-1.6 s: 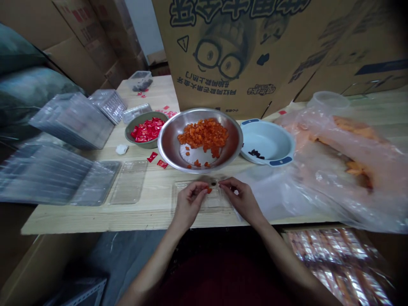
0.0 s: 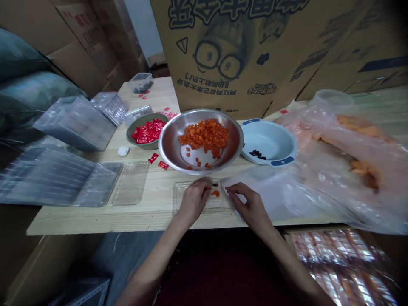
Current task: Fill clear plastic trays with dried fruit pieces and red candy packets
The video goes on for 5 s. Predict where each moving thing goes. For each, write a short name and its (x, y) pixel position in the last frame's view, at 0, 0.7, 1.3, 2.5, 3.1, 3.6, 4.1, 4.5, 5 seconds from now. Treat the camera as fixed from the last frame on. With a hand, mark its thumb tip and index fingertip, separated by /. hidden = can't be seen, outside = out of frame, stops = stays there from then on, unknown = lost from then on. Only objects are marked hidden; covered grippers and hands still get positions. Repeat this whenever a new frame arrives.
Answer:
left hand: (208, 191)/(212, 191) (201, 161)/(203, 158) (209, 191)/(214, 191) (192, 138)/(187, 141) (213, 197)/(215, 197) (190, 185)/(193, 183) (192, 151)/(195, 150) (151, 163)/(152, 163) (165, 170)/(169, 175)
right hand: (231, 191)/(226, 193) (219, 159)/(215, 159) (236, 160)/(231, 160) unknown

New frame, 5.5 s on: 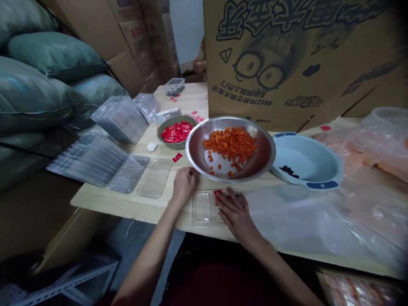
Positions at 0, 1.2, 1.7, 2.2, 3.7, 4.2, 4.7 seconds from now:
pale orange mango-shaped candy: hidden hidden hidden outside (203, 202) stops
pale orange mango-shaped candy: hidden hidden hidden hidden hidden (270, 215) (203, 212)
left hand: (194, 173)/(195, 173) (216, 209)/(217, 207) unknown
right hand: (221, 211)/(214, 200) (274, 234)/(264, 222) outside (397, 198)/(403, 193) (371, 167)/(382, 175) (268, 214)/(264, 213) (208, 214)/(201, 208)

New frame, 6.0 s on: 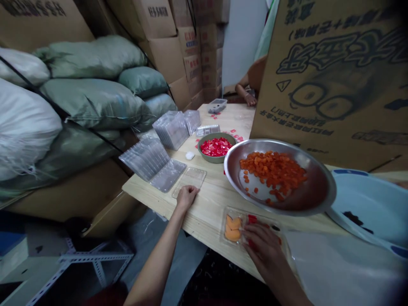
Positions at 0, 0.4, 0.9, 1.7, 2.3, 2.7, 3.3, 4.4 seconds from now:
clear plastic compartment tray: (252, 234) (252, 234) (252, 234) (252, 234) (252, 232) (247, 223) (244, 229) (256, 253)
clear flat plastic lid: (190, 183) (189, 182) (188, 183) (241, 241) (254, 230) (248, 222) (248, 229) (261, 253)
pale orange mango-shaped candy: (233, 223) (233, 223) (233, 223) (233, 223) (234, 220) (228, 215) (224, 221) (239, 245)
pale orange mango-shaped candy: (232, 235) (232, 235) (232, 235) (232, 235) (233, 232) (228, 225) (229, 238) (250, 266)
red candy packet: (252, 219) (252, 219) (252, 219) (252, 219) (252, 219) (247, 212) (243, 218) (259, 234)
red candy packet: (251, 241) (251, 241) (251, 241) (251, 241) (252, 241) (247, 233) (248, 240) (272, 264)
small clear plastic bag: (344, 270) (344, 270) (344, 270) (344, 270) (344, 270) (344, 270) (399, 291) outside
orange dried fruit piece: hidden hidden hidden hidden (275, 233) (267, 223) (265, 224) (284, 240)
orange dried fruit piece: (265, 224) (265, 224) (265, 224) (265, 223) (265, 222) (258, 214) (255, 215) (269, 229)
orange dried fruit piece: hidden hidden hidden hidden (274, 246) (266, 236) (269, 238) (291, 257)
left hand: (198, 189)/(196, 194) (195, 188)/(196, 192) (196, 191)/(196, 192) (221, 248)/(218, 249) (233, 220)/(228, 205) (225, 210)/(220, 206) (234, 233)/(229, 224) (250, 260)/(245, 245)
right hand: (247, 242)/(241, 233) (246, 242)/(240, 232) (247, 246)/(240, 237) (256, 236)/(263, 209) (285, 230)/(280, 220) (275, 222)/(270, 214) (308, 269)/(308, 267) (318, 269)/(320, 279)

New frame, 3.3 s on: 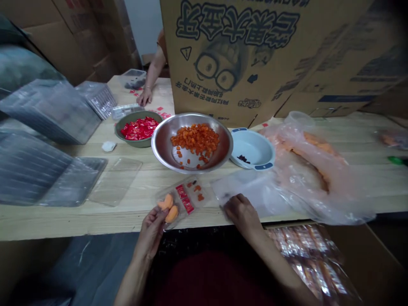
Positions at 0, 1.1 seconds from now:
clear plastic compartment tray: (184, 200) (194, 213)
clear flat plastic lid: (184, 199) (194, 212)
pale orange mango-shaped candy: (166, 202) (181, 214)
pale orange mango-shaped candy: (171, 214) (190, 226)
red candy packet: (181, 191) (194, 198)
red candy packet: (189, 207) (206, 214)
orange dried fruit piece: (198, 188) (210, 193)
orange dried fruit piece: (190, 184) (201, 190)
orange dried fruit piece: (201, 197) (215, 202)
left hand: (172, 209)/(169, 203) (187, 223)/(184, 212)

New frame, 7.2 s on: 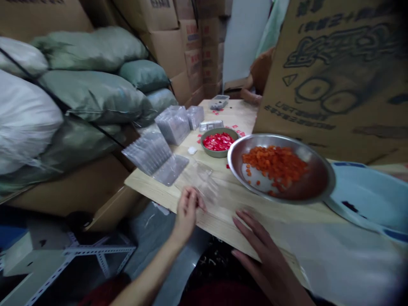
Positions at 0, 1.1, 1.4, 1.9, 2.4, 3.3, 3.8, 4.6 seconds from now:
clear plastic compartment tray: (205, 187) (252, 222) stops
orange dried fruit piece: hidden hidden (261, 171) (265, 196) (269, 220) stops
small black candy piece: hidden hidden (360, 195) (314, 210) (274, 222) stops
right hand: (242, 246)/(235, 220) (351, 195)/(357, 198) (363, 191)/(379, 196) (280, 222)/(277, 225) (323, 192)/(314, 194) (313, 208)/(306, 208) (285, 173)/(279, 174) (286, 173)/(293, 172)

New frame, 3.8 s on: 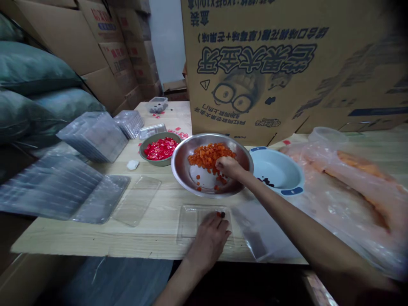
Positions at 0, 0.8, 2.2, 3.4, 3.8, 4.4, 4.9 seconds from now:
handful of red candy packets: hidden hidden hidden (157, 154) (146, 160) (172, 178) (172, 179)
left hand: (228, 233)/(230, 229) (208, 197)/(210, 192) (222, 241)/(227, 241) (165, 144)/(161, 143) (152, 158)/(152, 155) (172, 180)/(173, 176) (171, 190)/(175, 186)
right hand: (221, 168)/(218, 170) (219, 171)/(224, 168) (231, 244)/(221, 237) unknown

